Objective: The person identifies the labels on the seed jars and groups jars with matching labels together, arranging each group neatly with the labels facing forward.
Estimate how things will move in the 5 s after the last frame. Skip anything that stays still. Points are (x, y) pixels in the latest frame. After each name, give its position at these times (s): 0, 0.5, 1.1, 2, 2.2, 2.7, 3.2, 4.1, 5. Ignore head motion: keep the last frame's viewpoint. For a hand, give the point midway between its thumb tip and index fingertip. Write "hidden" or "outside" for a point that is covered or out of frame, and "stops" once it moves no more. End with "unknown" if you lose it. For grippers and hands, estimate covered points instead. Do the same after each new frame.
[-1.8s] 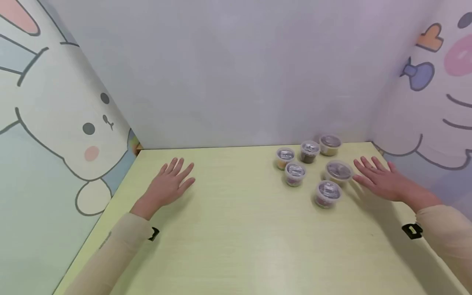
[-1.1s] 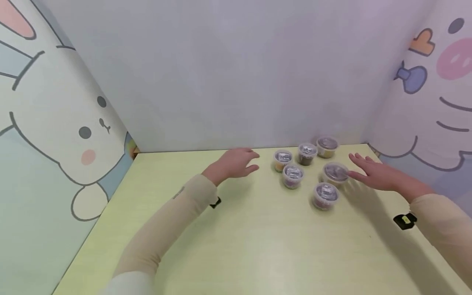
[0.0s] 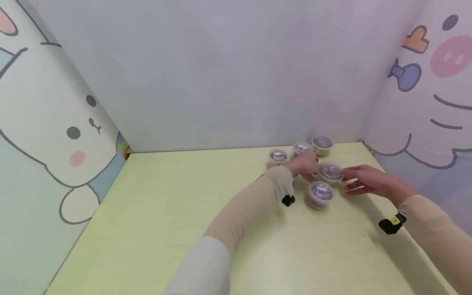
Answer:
clear seed jar with yellow label: (330, 174) (328, 166) (311, 153) (251, 157) (248, 158) (248, 157) (247, 156) (239, 156) (229, 158)
left hand: (322, 170) (324, 158) (306, 147) (245, 151) (243, 152) (241, 150) (239, 148) (229, 146) (218, 150)
right hand: (345, 173) (341, 164) (323, 144) (258, 147) (255, 148) (256, 146) (255, 147) (250, 149) (236, 153)

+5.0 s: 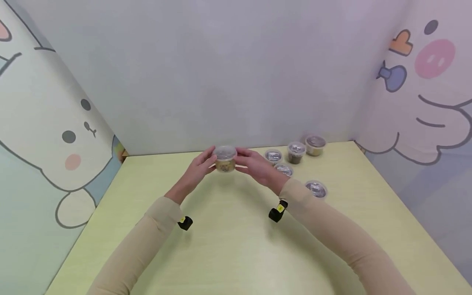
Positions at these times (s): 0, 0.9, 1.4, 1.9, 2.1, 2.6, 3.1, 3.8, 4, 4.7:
clear seed jar with yellow label: (225, 159) (199, 161) (198, 159) stops
left hand: (214, 151) (189, 154) (188, 152) (188, 153) (188, 153) (187, 153) (186, 152) (202, 153) (228, 160) (300, 190)
right hand: (232, 153) (205, 155) (203, 153) (202, 153) (202, 153) (202, 153) (205, 158) (232, 175) (262, 183) (324, 187)

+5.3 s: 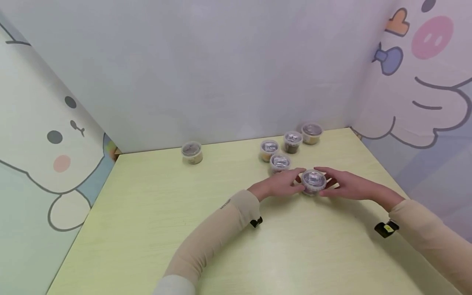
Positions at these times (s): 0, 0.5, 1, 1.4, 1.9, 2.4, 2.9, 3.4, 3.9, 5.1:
clear seed jar with purple label: (313, 182) (313, 183) (312, 183) (304, 178) (283, 170) (267, 158) (258, 159) (257, 156) (251, 160) (249, 162)
left hand: (308, 179) (308, 180) (308, 180) (300, 175) (279, 163) (261, 150) (254, 150) (248, 147) (248, 157) (246, 160)
right hand: (320, 183) (320, 184) (319, 183) (311, 177) (292, 163) (276, 152) (266, 153) (265, 147) (261, 151) (256, 155)

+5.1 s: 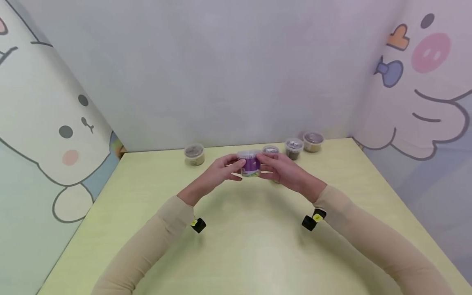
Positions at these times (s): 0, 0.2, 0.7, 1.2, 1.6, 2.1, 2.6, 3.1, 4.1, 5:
clear seed jar with purple label: (249, 164) (248, 164) (246, 163) (244, 162) (243, 164) (242, 163) (242, 164) (239, 163) (199, 177) (185, 182)
left hand: (246, 161) (245, 161) (244, 160) (239, 157) (238, 158) (235, 158) (234, 159) (231, 159) (189, 168) (175, 175)
right hand: (256, 157) (255, 157) (252, 156) (250, 155) (249, 157) (250, 156) (249, 156) (246, 156) (206, 170) (189, 175)

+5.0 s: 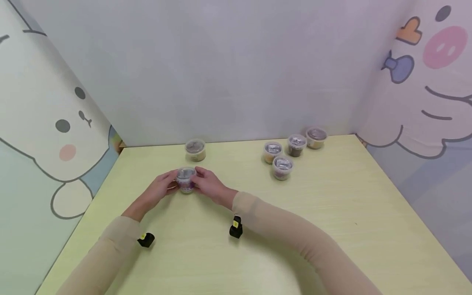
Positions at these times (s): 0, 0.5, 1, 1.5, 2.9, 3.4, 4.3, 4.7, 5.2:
clear seed jar with purple label: (282, 167) (282, 167) (282, 167) (282, 167) (283, 167) (284, 167) (284, 167) (282, 164) (272, 163)
left hand: (176, 172) (176, 173) (177, 174) (179, 170) (274, 163) (276, 166) (277, 167) (274, 164) (264, 162)
right hand: (190, 172) (189, 173) (189, 174) (191, 174) (293, 166) (289, 164) (290, 164) (287, 162) (279, 155)

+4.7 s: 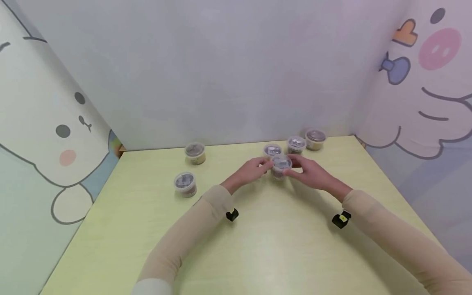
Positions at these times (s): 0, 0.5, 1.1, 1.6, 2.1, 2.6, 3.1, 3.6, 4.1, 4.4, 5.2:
clear seed jar with purple label: (281, 166) (271, 165) (260, 166) (257, 168) (256, 167) (254, 167) (252, 166) (250, 166) (247, 167) (245, 168) (238, 169)
left hand: (273, 166) (263, 164) (251, 166) (248, 168) (246, 167) (243, 166) (244, 166) (241, 162) (238, 161) (238, 162) (230, 165)
right hand: (287, 164) (278, 157) (266, 158) (263, 159) (262, 159) (261, 158) (259, 157) (258, 157) (255, 159) (252, 160) (245, 160)

